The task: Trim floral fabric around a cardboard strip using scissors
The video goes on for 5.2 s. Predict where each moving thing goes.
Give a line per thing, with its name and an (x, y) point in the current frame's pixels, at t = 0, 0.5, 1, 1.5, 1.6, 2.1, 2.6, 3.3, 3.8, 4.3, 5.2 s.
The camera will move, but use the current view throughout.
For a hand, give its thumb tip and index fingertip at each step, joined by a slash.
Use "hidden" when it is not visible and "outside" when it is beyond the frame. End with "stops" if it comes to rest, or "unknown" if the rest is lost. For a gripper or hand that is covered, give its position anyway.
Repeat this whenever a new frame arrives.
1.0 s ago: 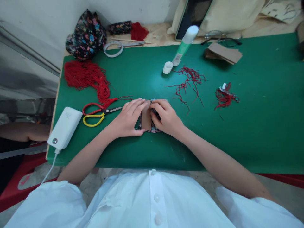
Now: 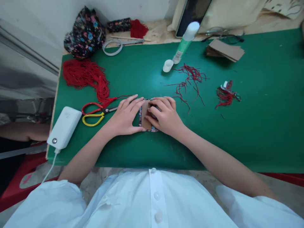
left hand: (144, 127)/(147, 101) (139, 110)/(140, 107) (141, 113)/(140, 114) (140, 114)/(145, 108) (140, 113)/(145, 105) (145, 122)/(148, 103) (145, 129)/(149, 106) (145, 129)/(148, 106) (143, 125)/(149, 107) (144, 125)/(149, 107) (150, 123)/(152, 112)
right hand: (146, 115)/(148, 113) (146, 117)/(148, 113) (146, 117)/(148, 113) (147, 117)/(147, 112) (146, 117)/(148, 113) (147, 116)/(148, 112) (150, 119)/(148, 111) (151, 127)/(147, 108) (152, 127)/(148, 108) (151, 126)/(147, 108) (121, 110)/(119, 110)

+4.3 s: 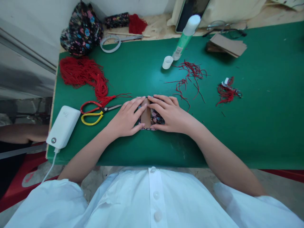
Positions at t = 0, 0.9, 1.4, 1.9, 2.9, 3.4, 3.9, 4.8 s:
red and yellow handled scissors: (99, 111) (99, 111) (107, 111) (142, 118) (171, 120) (174, 147) (175, 155) (165, 155)
left hand: (144, 123)/(148, 105) (150, 122)/(152, 110) (150, 115)/(154, 105) unknown
right hand: (151, 124)/(147, 107) (120, 108)/(118, 108) (85, 112)/(86, 114) (136, 130)/(136, 131) (176, 132)/(176, 125) (164, 151)/(161, 140) (169, 145)/(164, 153) (150, 142)/(155, 152)

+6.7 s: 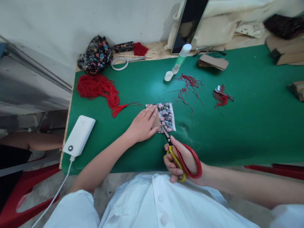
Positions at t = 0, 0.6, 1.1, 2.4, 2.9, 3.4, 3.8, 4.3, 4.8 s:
right hand: (165, 136)/(165, 149) (163, 137)/(165, 148) (160, 140)/(163, 150) (160, 137)/(160, 150) (162, 136)/(162, 150) (166, 138)/(164, 150) (164, 135)/(164, 147) (162, 139)/(165, 149) (161, 140)/(166, 153)

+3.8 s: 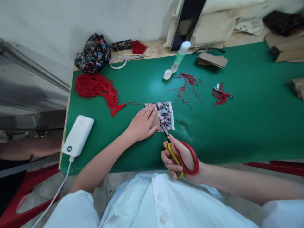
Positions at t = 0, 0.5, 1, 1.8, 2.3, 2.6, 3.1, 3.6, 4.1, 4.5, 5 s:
right hand: (164, 134)/(163, 146) (161, 138)/(164, 148) (161, 139)/(165, 152) (159, 140)/(168, 157) (160, 136)/(163, 148) (160, 136)/(162, 148) (161, 134)/(161, 147) (165, 135)/(163, 147) (164, 132)/(164, 145) (161, 133)/(165, 145) (161, 134)/(165, 147)

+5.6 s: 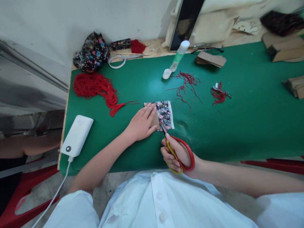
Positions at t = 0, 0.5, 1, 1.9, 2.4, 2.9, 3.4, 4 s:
right hand: (161, 132)/(165, 147) (161, 132)/(164, 146) (160, 132)/(164, 143) (162, 132)/(169, 150) (162, 131)/(166, 145) (163, 130)/(166, 143) (162, 129)/(166, 144) (161, 130)/(165, 141)

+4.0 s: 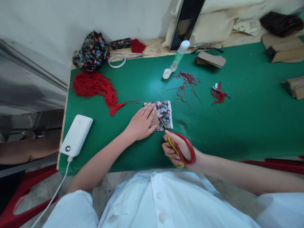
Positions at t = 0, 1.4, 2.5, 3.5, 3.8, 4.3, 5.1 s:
red and yellow handled scissors: (173, 141) (189, 147) (185, 145) (179, 140) stops
right hand: (161, 130)/(165, 141) (178, 148)/(179, 143) (175, 138)/(180, 150) (169, 131)/(168, 141) (169, 130)/(169, 140) (169, 129)/(168, 140) (166, 126)/(169, 140)

